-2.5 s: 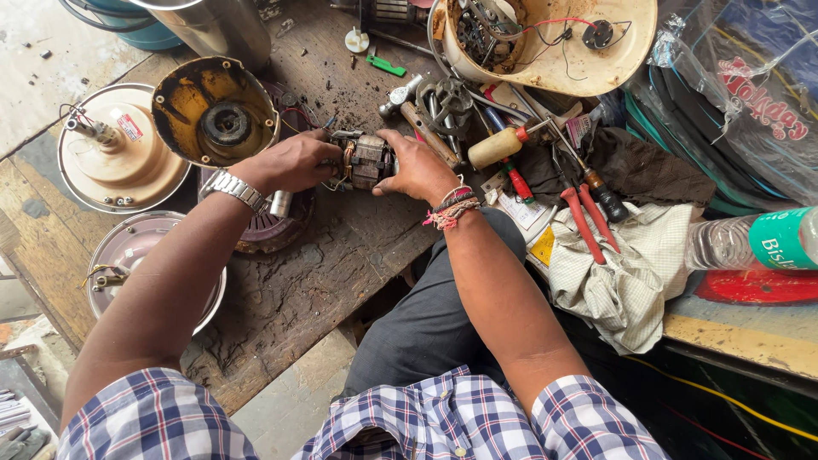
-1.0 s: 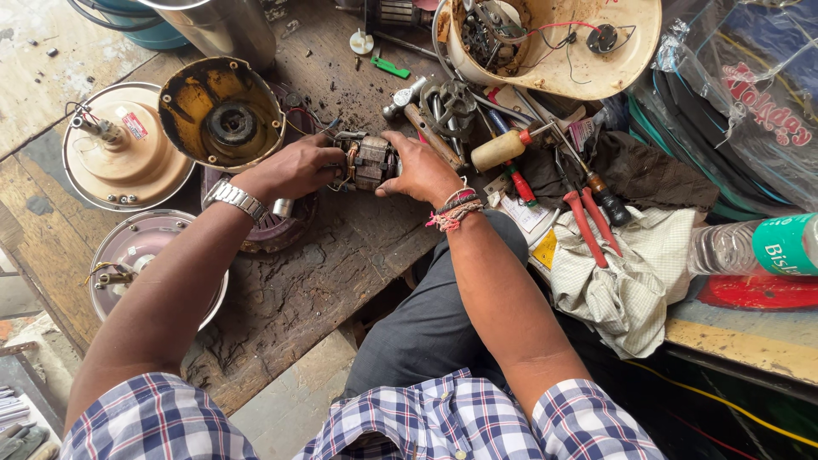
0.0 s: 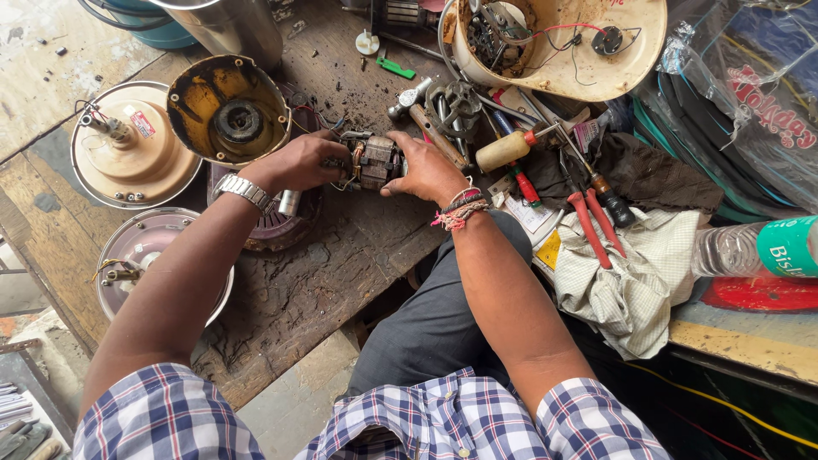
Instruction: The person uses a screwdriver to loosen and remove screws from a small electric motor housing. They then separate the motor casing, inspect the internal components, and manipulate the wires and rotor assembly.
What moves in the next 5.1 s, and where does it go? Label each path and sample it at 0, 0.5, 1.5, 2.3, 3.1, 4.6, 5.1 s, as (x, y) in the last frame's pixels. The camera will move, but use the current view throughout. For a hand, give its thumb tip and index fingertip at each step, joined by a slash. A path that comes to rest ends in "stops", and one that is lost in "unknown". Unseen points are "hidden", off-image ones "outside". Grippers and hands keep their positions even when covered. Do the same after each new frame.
small electric motor: (373, 161) (372, 161) (372, 161) (372, 163) (373, 164) (374, 140) (379, 149)
left hand: (341, 178)/(347, 162) (341, 178)/(348, 160) (336, 178)/(349, 170) (329, 191)/(354, 167) (328, 188)/(353, 174) (335, 190)/(332, 178) (350, 206)/(357, 187)
right hand: (386, 196)/(390, 132) (386, 196)/(391, 131) (386, 196)/(388, 132) (386, 198)/(389, 133) (385, 198)/(390, 134) (389, 152)/(399, 115) (384, 171)/(388, 127)

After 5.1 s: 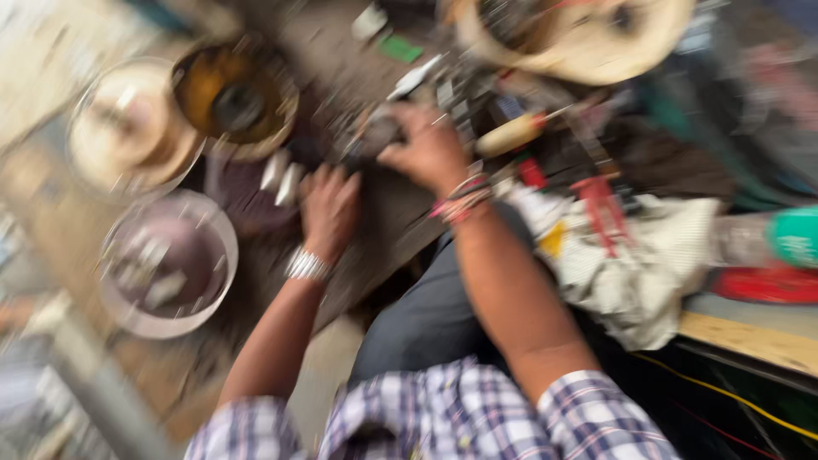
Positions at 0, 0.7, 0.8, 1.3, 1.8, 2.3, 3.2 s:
small electric motor: (377, 134) (366, 131) (364, 131) (354, 128) (357, 140) (362, 151) (358, 150)
thin metal screwdriver: hidden (413, 144) (412, 148) (411, 147) (372, 116) (354, 120) (349, 119)
left hand: (350, 193)/(356, 173) (332, 146)/(335, 136) (329, 143)/(332, 134) (326, 132)/(334, 136) (308, 140)/(288, 113) (345, 125)/(348, 122) (317, 106)/(311, 106)
right hand: (383, 156)/(386, 111) (347, 157)/(340, 130) (347, 157)/(340, 128) (346, 149)/(343, 129) (366, 121)/(368, 110) (355, 131)/(356, 118) (358, 128)/(361, 116)

